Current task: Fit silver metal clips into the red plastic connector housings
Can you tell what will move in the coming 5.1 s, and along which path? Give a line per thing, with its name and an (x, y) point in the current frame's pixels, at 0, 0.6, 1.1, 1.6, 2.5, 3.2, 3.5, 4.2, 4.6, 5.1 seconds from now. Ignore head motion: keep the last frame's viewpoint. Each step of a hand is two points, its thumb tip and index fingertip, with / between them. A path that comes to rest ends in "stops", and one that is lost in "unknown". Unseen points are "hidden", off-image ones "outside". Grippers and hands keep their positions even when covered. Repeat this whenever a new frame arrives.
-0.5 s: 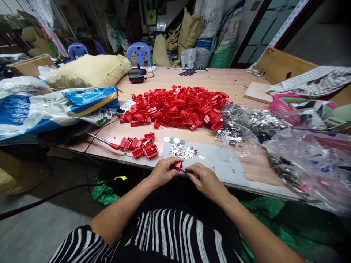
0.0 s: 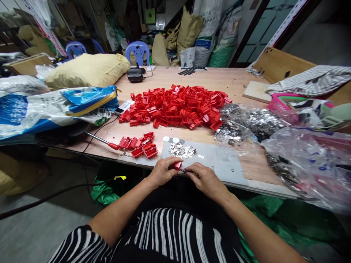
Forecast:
red plastic connector housing: (177, 166) (177, 166) (175, 164) (178, 166) (119, 173) hidden hidden hidden hidden hidden
bunch of red connector housings: (146, 149) (146, 149) (146, 149) (146, 149) (146, 149) (137, 153) (130, 159) hidden hidden hidden
bunch of red connector housings: (133, 142) (133, 142) (133, 142) (133, 142) (133, 142) (133, 142) (133, 142) (133, 142) (131, 141) (121, 158)
left hand: (181, 171)/(184, 161) (181, 172)/(183, 163) (179, 164)/(176, 157) (176, 160)/(179, 161) (125, 171)/(121, 163) (135, 164)/(122, 148) (124, 163)/(116, 157) (116, 162)/(106, 155) (127, 148)/(116, 143) (122, 160)/(113, 156)
right hand: (189, 172)/(183, 171) (187, 172)/(184, 172) (192, 169)/(184, 159) (187, 169)/(180, 160) (159, 162)/(155, 142) (142, 159)/(137, 144) (138, 163)/(132, 153) (145, 146)/(145, 130) (134, 148)/(134, 132) (128, 160)/(125, 155)

